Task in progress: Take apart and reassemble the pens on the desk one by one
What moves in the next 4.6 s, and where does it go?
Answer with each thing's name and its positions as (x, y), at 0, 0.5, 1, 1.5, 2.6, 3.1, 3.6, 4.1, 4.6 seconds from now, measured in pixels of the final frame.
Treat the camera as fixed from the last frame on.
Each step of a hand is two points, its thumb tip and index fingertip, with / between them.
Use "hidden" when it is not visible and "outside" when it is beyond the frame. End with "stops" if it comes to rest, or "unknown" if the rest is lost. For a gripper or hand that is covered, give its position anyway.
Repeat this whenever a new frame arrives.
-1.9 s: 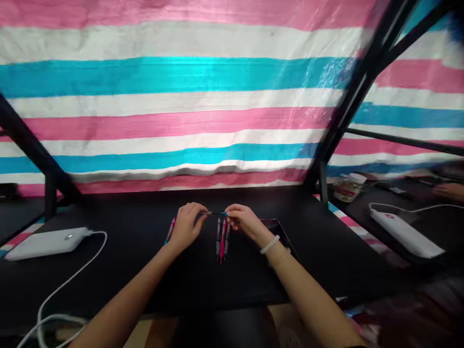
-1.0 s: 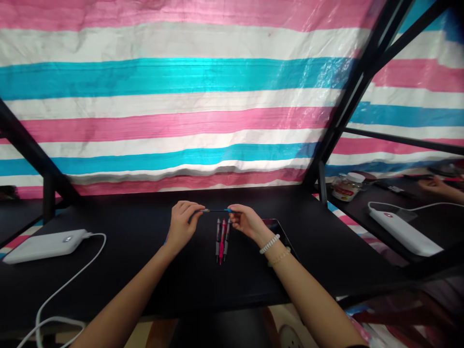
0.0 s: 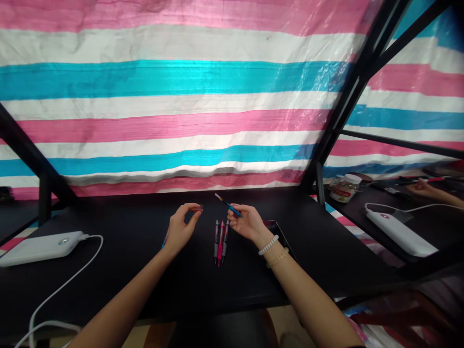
blue pen: (229, 206) (223, 204) (219, 208) (217, 210) (211, 218) stops
left hand: (198, 212)/(200, 207) (199, 211)/(200, 208) (197, 211)/(200, 207) (201, 213)/(203, 211) (208, 218)/(207, 219) (205, 217)/(205, 217) stops
right hand: (234, 209)/(234, 206) (227, 212)/(227, 207) (226, 212)/(227, 208) (226, 212)/(224, 208) (221, 213)/(221, 223) (222, 214)/(223, 219) (224, 212)/(223, 214) (223, 214)/(222, 216) (224, 211)/(227, 223)

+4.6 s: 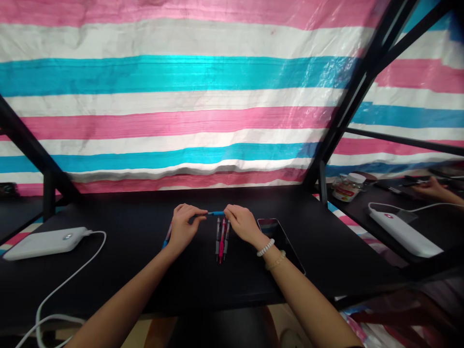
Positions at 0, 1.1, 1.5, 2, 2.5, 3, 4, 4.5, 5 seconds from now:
blue pen: (210, 214) (212, 212) (211, 213) (203, 212) (199, 223) (192, 223) (187, 227) (175, 238) (174, 241)
left hand: (205, 214)/(207, 214) (203, 215)/(206, 213) (201, 214)/(205, 211) (197, 205)/(191, 196) (195, 205)/(188, 199) (191, 202)/(186, 196) (191, 204)/(187, 199) (187, 211)/(185, 206) (184, 206)/(184, 201)
right hand: (225, 209)/(228, 221) (226, 211)/(221, 212) (225, 214)/(221, 216) (215, 224)/(215, 225) (216, 218)/(218, 227) (221, 213)/(221, 223) stops

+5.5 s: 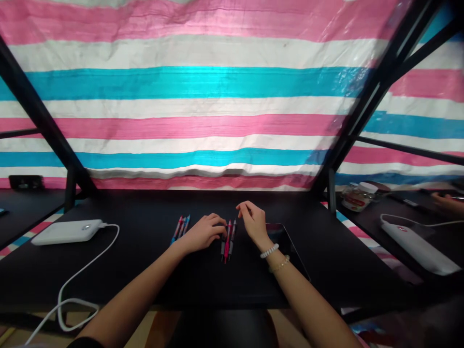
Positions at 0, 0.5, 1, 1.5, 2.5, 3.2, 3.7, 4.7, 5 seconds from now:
gray pen: (223, 243) (220, 244) (219, 218) (219, 219) (221, 217) (221, 223) (221, 209) (216, 221) (214, 218)
left hand: (221, 235)/(228, 239) (217, 234)/(221, 240) (214, 218)/(219, 214) (216, 217)/(214, 222) (218, 217)/(223, 216) (213, 222)/(217, 226) (210, 212)/(216, 205) (209, 219)/(210, 223) (207, 216)/(207, 223)
right hand: (243, 203)/(237, 210) (242, 203)/(236, 210) (227, 218)/(224, 226) (228, 221)/(228, 226) (229, 219)/(229, 225) (228, 223)/(227, 227) (237, 211)/(235, 220) (230, 225)/(226, 227) (223, 220)/(222, 223)

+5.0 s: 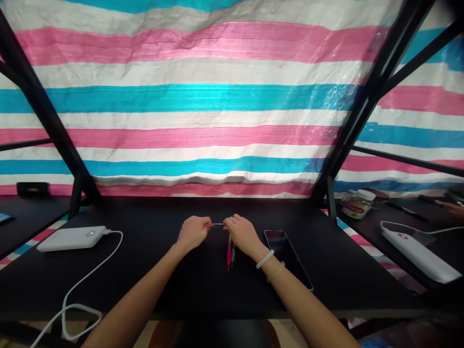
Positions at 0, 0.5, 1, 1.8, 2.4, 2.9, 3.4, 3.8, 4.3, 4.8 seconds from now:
left hand: (209, 222)/(209, 230) (215, 225)/(216, 228) (216, 226)/(216, 234) (212, 221)/(211, 229) (210, 222)/(211, 227) (210, 221)/(211, 225) (210, 222)/(211, 226) (210, 223)/(211, 226) (211, 223)/(213, 227) (212, 218)/(212, 219)
right hand: (225, 227)/(224, 230) (235, 210)/(242, 228) (237, 212)/(245, 228) (238, 211)/(241, 226) (231, 216)/(237, 224) (232, 215)/(238, 225) (232, 215)/(236, 225) (233, 215)/(237, 225) (235, 213)/(237, 227) (235, 215)/(235, 224)

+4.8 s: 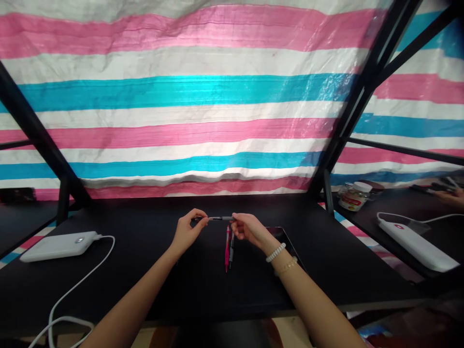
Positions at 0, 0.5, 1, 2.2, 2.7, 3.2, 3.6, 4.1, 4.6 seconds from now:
gray pen: (216, 218) (218, 220) (221, 223) (225, 212) (221, 214) (219, 218) (218, 220) (218, 219) (216, 217)
left hand: (208, 218)/(208, 219) (209, 216)/(208, 218) (212, 218)/(210, 220) (200, 212)/(200, 215) (201, 213)/(201, 216) (207, 217)/(205, 220) stops
right hand: (231, 213)/(232, 222) (229, 216)/(229, 224) (228, 217)/(227, 227) (235, 216)/(237, 216) (235, 214)/(238, 213) (232, 218)/(230, 215) (229, 221)/(231, 218) (229, 220)/(229, 213) (230, 219)/(230, 214)

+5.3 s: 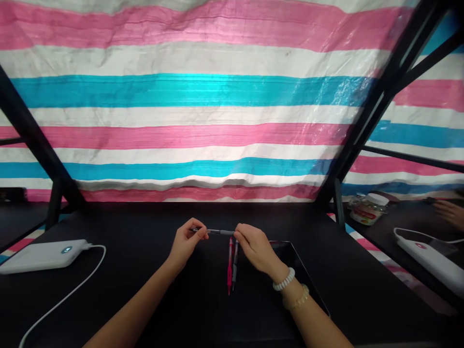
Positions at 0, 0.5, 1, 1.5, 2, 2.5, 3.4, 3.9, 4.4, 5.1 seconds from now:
gray pen: (218, 232) (215, 228) (215, 234) (209, 237) (207, 238) (187, 258) (188, 241) (188, 241) (188, 241) hidden
pink pen: (230, 267) (230, 267) (230, 267) (230, 267) (230, 267) (230, 267) (226, 277) (221, 242) (221, 247) (218, 239)
left hand: (208, 227)/(205, 231) (207, 226)/(203, 231) (207, 231)/(205, 233) (203, 232)/(201, 235) (202, 231)/(200, 231) (191, 238)/(193, 241) (227, 267)/(232, 271) (214, 240)/(222, 242) (212, 249)/(216, 251) (209, 240)/(213, 246)
right hand: (235, 232)/(241, 244) (232, 234)/(227, 227) (234, 236)/(232, 245) (223, 238)/(230, 258) (220, 244)/(214, 262) (243, 219)/(232, 233) (249, 214)/(247, 230) (225, 243)/(225, 257) (233, 251)/(227, 257) (222, 242)/(222, 237)

